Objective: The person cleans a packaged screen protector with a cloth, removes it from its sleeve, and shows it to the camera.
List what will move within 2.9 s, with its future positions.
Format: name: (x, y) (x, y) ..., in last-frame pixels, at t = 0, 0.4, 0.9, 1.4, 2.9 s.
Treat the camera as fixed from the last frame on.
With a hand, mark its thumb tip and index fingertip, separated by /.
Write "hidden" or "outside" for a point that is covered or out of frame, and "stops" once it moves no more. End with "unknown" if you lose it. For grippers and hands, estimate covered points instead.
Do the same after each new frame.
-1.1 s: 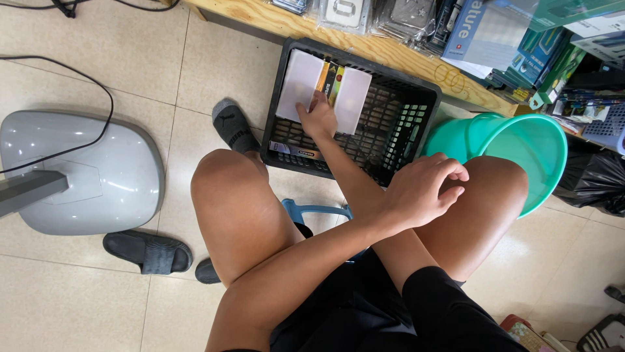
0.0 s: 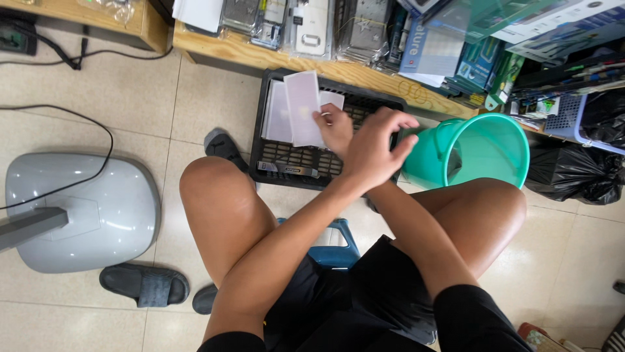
white translucent sleeve: (304, 108) (396, 116) (383, 117) (404, 122) (384, 96)
left hand: (415, 144)/(418, 129) (416, 113)/(357, 81) (398, 104)/(373, 81) (407, 141)/(402, 88) (386, 94)/(380, 86)
right hand: (319, 114)/(320, 114) (410, 129)/(412, 130) (393, 160)/(395, 144) (444, 113)/(435, 109) (464, 108)/(419, 102)

